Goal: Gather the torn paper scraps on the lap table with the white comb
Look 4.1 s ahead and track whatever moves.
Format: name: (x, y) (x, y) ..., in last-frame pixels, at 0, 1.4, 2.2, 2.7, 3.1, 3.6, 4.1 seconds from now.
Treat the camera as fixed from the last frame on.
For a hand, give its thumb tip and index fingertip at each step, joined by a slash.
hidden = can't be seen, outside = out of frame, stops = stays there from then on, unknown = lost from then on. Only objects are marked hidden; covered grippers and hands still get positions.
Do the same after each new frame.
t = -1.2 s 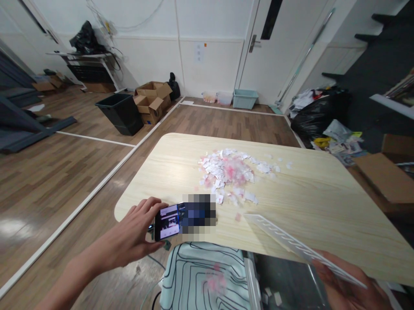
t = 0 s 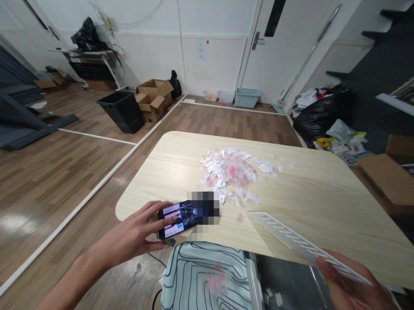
white slotted plastic comb: (304, 245) (301, 248) (303, 248) (303, 249) (303, 251) (300, 251) (296, 252)
black smartphone with cable: (187, 216) (183, 217) (185, 217) (185, 217) (184, 218) (192, 225) (192, 226)
left hand: (165, 236)/(179, 218) (168, 236)/(179, 210) (152, 238)/(169, 220) (135, 242)/(146, 213) (159, 233)/(163, 203) (165, 238)/(173, 210) (165, 216)/(174, 195)
right hand: (321, 253)/(314, 253) (323, 258)/(313, 255) (324, 259)/(315, 256) (325, 261)/(314, 257) (330, 265)/(313, 257) (322, 263)/(311, 258) (320, 264)/(308, 258)

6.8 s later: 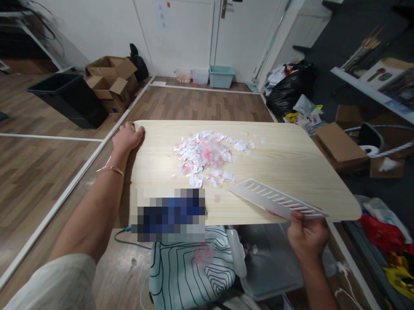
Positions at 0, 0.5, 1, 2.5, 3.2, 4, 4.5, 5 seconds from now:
white slotted plastic comb: (277, 201) (275, 199) (272, 200) (253, 194) (255, 194) (261, 217) stops
right hand: (291, 207)/(292, 209) (282, 202)/(289, 212) (279, 202)/(285, 211) (268, 191)/(272, 193) (271, 192)/(273, 197) (278, 220)/(278, 223) (275, 224)/(277, 227) (273, 223)/(275, 226)

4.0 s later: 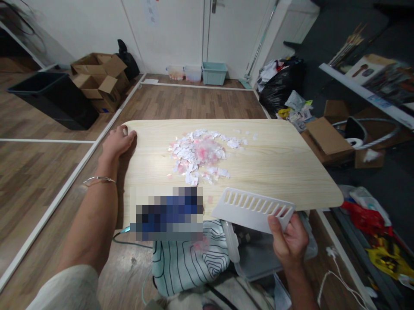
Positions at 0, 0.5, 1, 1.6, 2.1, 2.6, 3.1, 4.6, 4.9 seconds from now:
white slotted plastic comb: (254, 210) (254, 210) (253, 209) (259, 208) (255, 222) (267, 214) (272, 207) (278, 199) (274, 195)
right hand: (269, 212)/(269, 215) (266, 215)/(269, 218) (264, 215)/(267, 217) (270, 212)/(272, 217) (269, 225)/(277, 248) (280, 219)/(279, 236) (288, 214)/(281, 223) (296, 204)/(292, 202) (289, 201)/(289, 199)

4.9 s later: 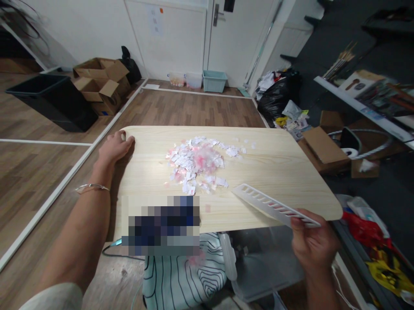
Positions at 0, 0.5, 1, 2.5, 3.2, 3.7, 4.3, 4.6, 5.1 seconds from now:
white slotted plastic comb: (273, 207) (259, 220) (253, 201) (252, 204) (252, 210) (254, 203) (253, 202) stops
left hand: (133, 136)/(123, 133) (133, 136)/(123, 134) (136, 135)/(121, 133) (133, 136)/(125, 134) (134, 137)/(126, 135) (133, 136)/(125, 133) (132, 136)/(125, 133) (132, 138)/(125, 134) (143, 213)/(139, 178)
right hand: (288, 214)/(288, 211) (267, 222)/(254, 215) (260, 201)/(261, 216) (258, 204)/(257, 201) (260, 204)/(259, 203) (258, 205)/(258, 200) (257, 205)/(261, 206) (258, 205)/(264, 212) (258, 204)/(265, 216)

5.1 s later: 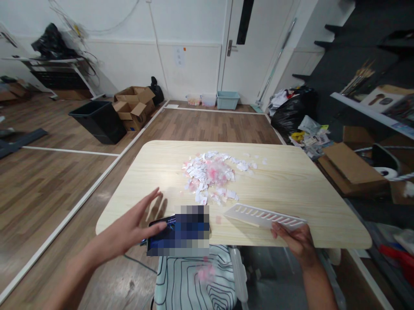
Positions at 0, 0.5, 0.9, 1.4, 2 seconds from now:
white slotted plastic comb: (263, 217) (262, 216) (260, 209) (263, 202) (265, 204)
black smartphone with cable: (179, 230) (182, 230) (168, 280) outside outside
left hand: (159, 219)/(158, 187) (164, 240)/(172, 206) (150, 272)/(160, 243) outside/(182, 307) outside/(182, 284)
right hand: (269, 221)/(278, 236) (270, 220)/(276, 232) (269, 216)/(270, 215) (273, 216)/(274, 203) (274, 217)/(274, 205)

